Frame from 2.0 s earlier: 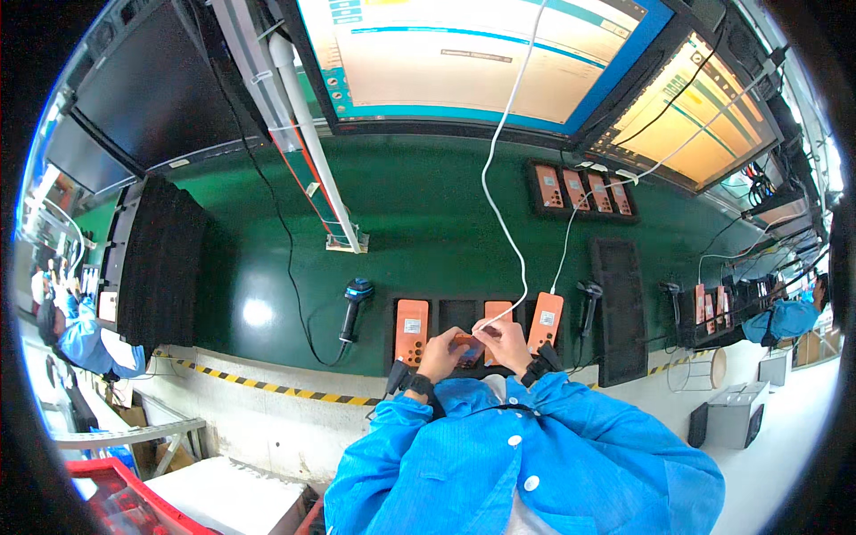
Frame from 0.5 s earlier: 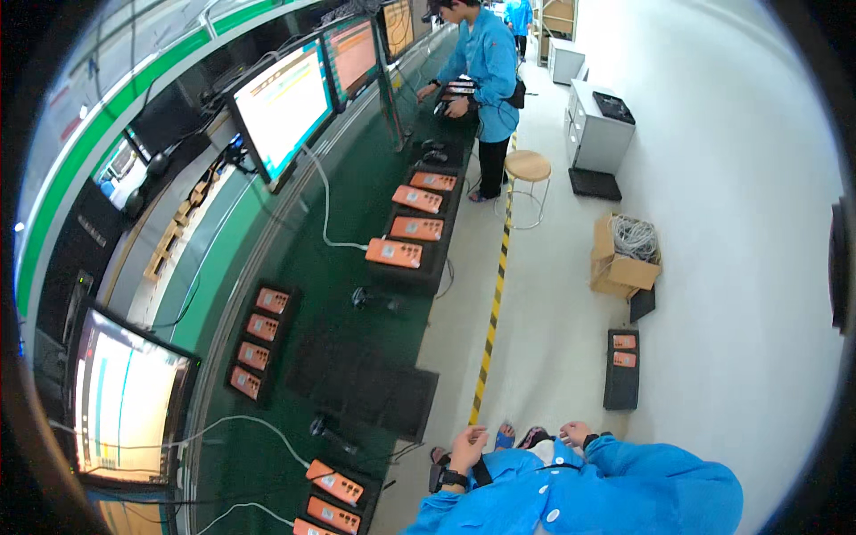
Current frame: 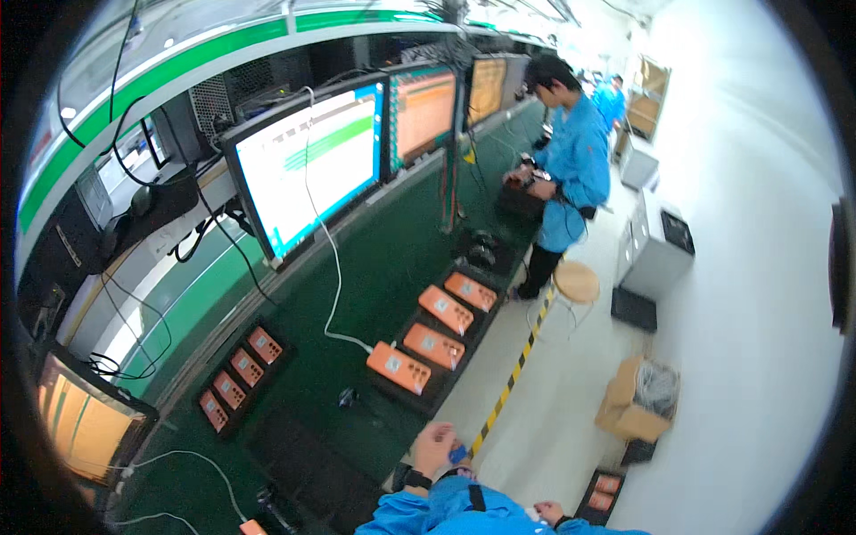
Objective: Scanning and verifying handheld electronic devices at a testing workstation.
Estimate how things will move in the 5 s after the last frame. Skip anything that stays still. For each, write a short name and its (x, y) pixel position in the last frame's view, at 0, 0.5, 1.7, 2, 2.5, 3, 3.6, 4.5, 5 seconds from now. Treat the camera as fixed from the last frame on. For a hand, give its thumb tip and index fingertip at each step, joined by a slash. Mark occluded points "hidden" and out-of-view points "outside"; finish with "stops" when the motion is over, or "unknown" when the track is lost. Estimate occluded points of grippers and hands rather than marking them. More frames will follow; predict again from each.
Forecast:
black barcode scanner: (356, 403) (356, 403) (356, 403) (349, 406) (409, 390) (433, 376) (429, 376) (426, 370) (390, 392)
white USB cable: (330, 241) (330, 241) (362, 230) (342, 239) (307, 269) (294, 260) (293, 256) (289, 240) (292, 236)
left hand: (448, 434)/(445, 428) (406, 377)/(375, 373) (418, 381)/(405, 383) (369, 412)/(349, 419) (428, 394)/(421, 400) (450, 381)/(441, 387) (447, 381)/(439, 387) (443, 377)/(438, 378) (407, 396)/(392, 402)
right hand: (534, 503)/(532, 505) (534, 376)/(531, 379) (423, 323)/(429, 335) (428, 338)/(432, 345) (429, 340)/(426, 352) (424, 327)/(426, 343) (420, 326)/(416, 344) (413, 322)/(414, 342) (413, 330)/(411, 349)

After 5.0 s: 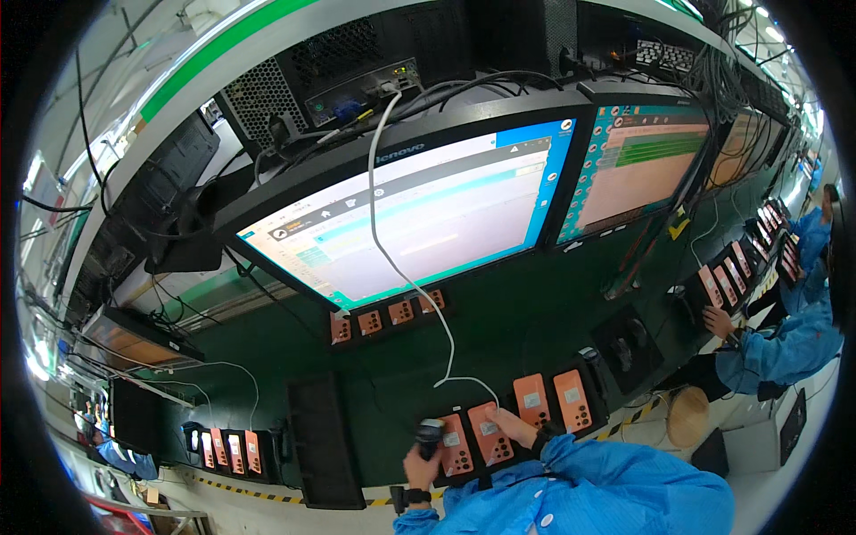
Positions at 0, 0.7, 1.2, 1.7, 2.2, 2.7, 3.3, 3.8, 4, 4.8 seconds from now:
orange smartphone: (453, 445) (453, 445) (453, 445) (453, 445) (453, 445) (453, 445) (453, 445) (430, 372) stops
orange smartphone: (490, 432) (492, 431) (499, 438) (498, 439) (490, 432) (483, 422) (483, 422) (459, 346) stops
orange smartphone: (532, 400) (532, 400) (532, 400) (532, 400) (530, 406) (526, 410) (529, 421) (503, 347) stops
black foam tray of phones: (512, 419) (512, 419) (512, 419) (512, 419) (512, 419) (512, 419) (507, 427) (482, 354) (476, 347) (486, 362)
black barcode scanner: (429, 439) (396, 425) stops
white USB cable: (399, 267) (446, 269) (440, 300) (422, 307) (344, 251) stops
left hand: (439, 452)/(426, 445) (493, 432)/(484, 419) (503, 439)/(499, 430) (503, 440)/(498, 432) (488, 419)/(477, 412) (452, 444)/(444, 435) (444, 472)/(421, 474) (426, 402)/(411, 393) (460, 404)/(444, 389) (459, 422)/(445, 405)
right hand: (488, 409)/(477, 417) (510, 420)/(516, 422) (502, 424)/(499, 422) (499, 431)/(498, 427) (522, 390)/(529, 376) (516, 372)/(520, 374) (594, 413)/(600, 413) (563, 350)/(571, 347) (534, 371)/(542, 356) (550, 374)/(559, 360)

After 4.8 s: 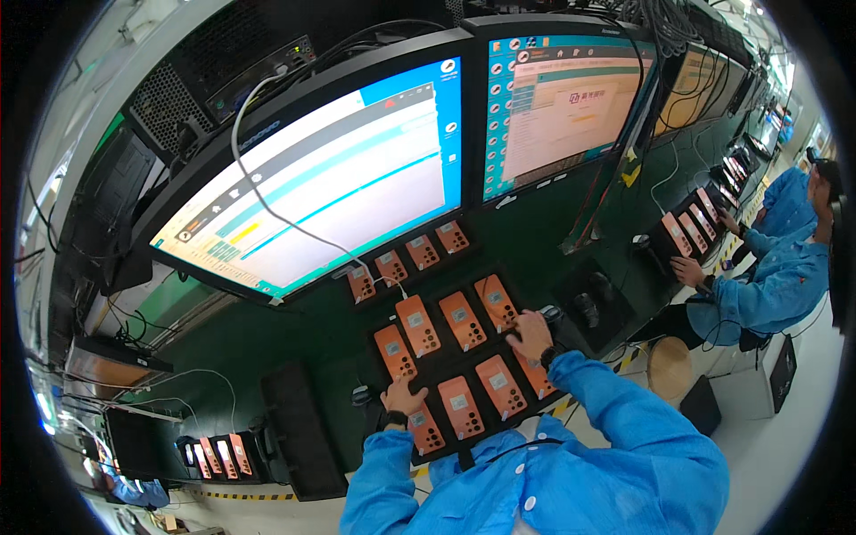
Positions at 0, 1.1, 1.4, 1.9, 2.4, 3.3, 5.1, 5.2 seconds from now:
orange smartphone: (536, 373) (536, 373) (536, 373) (533, 364) (539, 361) (546, 372) (530, 356) (530, 356)
black barcode scanner: (552, 320) (558, 370) (555, 369) (557, 317) (557, 314) (557, 314) hidden hidden
thin black cable: (492, 284) (549, 325) (565, 337) (567, 301) (568, 263) (568, 292) hidden hidden
left hand: (426, 394)/(410, 379) (509, 400)/(508, 394) (513, 398)/(511, 390) (546, 369)/(526, 356) (532, 353)/(527, 348) (544, 372)/(541, 362) outside outside
right hand: (512, 336)/(520, 321) (555, 383)/(558, 371) (557, 383)/(559, 371) (555, 326)/(565, 329) (552, 331)/(547, 332) (550, 360)/(549, 354) (466, 462)/(469, 450) (457, 467)/(460, 456)

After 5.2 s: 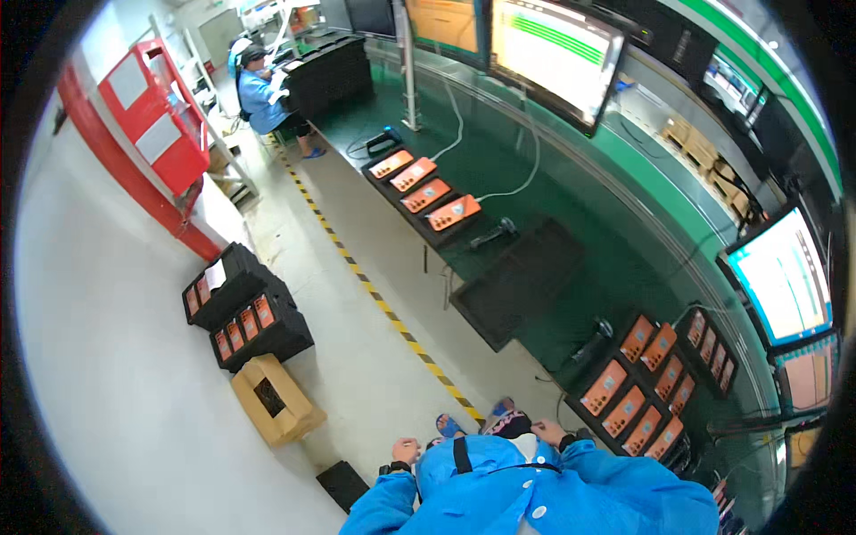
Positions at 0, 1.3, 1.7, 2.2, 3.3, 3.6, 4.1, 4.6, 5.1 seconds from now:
orange smartphone: (453, 213) (453, 213) (453, 212) (450, 221) (446, 203) (444, 195) stops
black barcode scanner: (498, 231) (498, 231) (498, 231) (498, 231) (498, 231) (502, 230) (475, 221) (432, 209) (501, 250)
white USB cable: (538, 147) (538, 147) (538, 147) (538, 147) (541, 151) (546, 157) (594, 165) (526, 126) (602, 189)
left hand: (413, 441)/(412, 441) (339, 244)/(341, 245) (375, 204)/(380, 192) (380, 214)/(387, 208) stops
right hand: (528, 431)/(532, 427) (405, 231)/(415, 227) (450, 232)/(466, 234) (478, 223)/(478, 230) (456, 221)/(465, 222) (482, 233)/(489, 236) (464, 225)/(476, 234) (424, 213)/(429, 218) (490, 250)/(496, 257)

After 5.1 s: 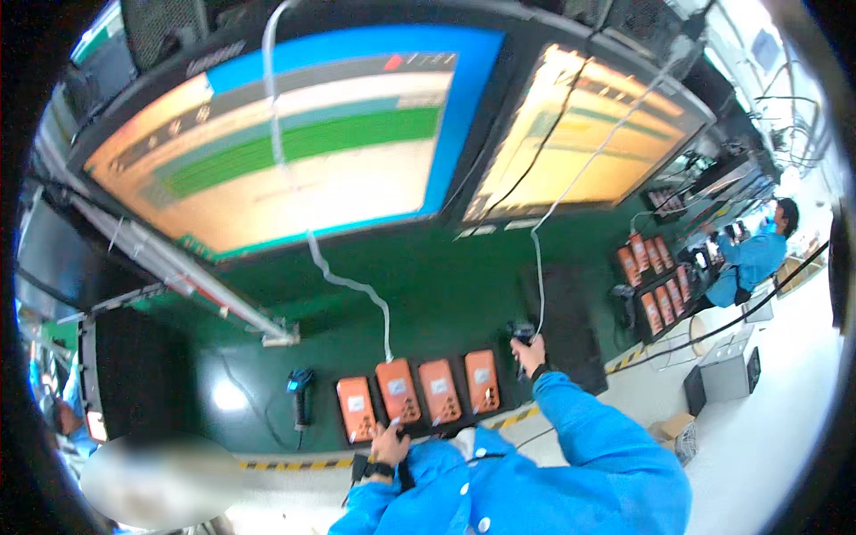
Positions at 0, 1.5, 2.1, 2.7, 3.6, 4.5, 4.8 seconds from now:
orange smartphone: (397, 391) (397, 391) (397, 391) (402, 391) (382, 331) stops
orange smartphone: (439, 391) (454, 397) (447, 402) (423, 314) stops
white USB cable: (308, 234) (308, 234) (308, 234) (308, 234) (317, 266) (302, 298) (302, 298)
white USB cable: (555, 207) (510, 221) (523, 221) (502, 220) stops
left hand: (406, 439)/(399, 427) (450, 397)/(446, 387) (454, 404)/(451, 396) (401, 375)/(393, 367) (378, 398)/(370, 398) (361, 454)/(342, 448) (385, 454)/(382, 447)
right hand: (512, 343)/(520, 342) (469, 373)/(461, 377) (461, 395)/(460, 391) (471, 372)/(476, 362) (510, 401)/(519, 389) (509, 457)/(512, 453) (503, 466)/(505, 464)

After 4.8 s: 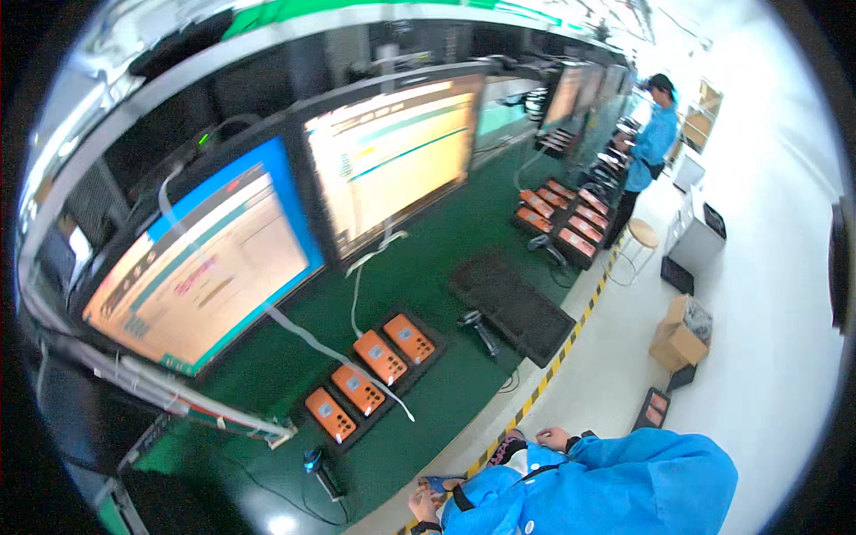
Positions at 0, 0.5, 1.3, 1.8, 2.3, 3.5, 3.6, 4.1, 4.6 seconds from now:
white USB cable: (519, 171) (519, 171) (519, 171) (519, 171) (519, 171) (519, 171) (519, 171) (541, 142) (552, 127)
left hand: (427, 490)/(422, 487) (465, 462)/(463, 461) (563, 342)/(560, 344) (578, 305)/(575, 307) (587, 334)/(585, 337) (566, 250)/(552, 246) stops
right hand: (535, 441)/(537, 439) (579, 442)/(578, 442) (636, 405)/(633, 408) (641, 346)/(639, 348) (650, 307)/(649, 310) (552, 209)/(545, 204) (537, 204)/(530, 197) (513, 192)/(511, 195) (553, 214)/(552, 210)

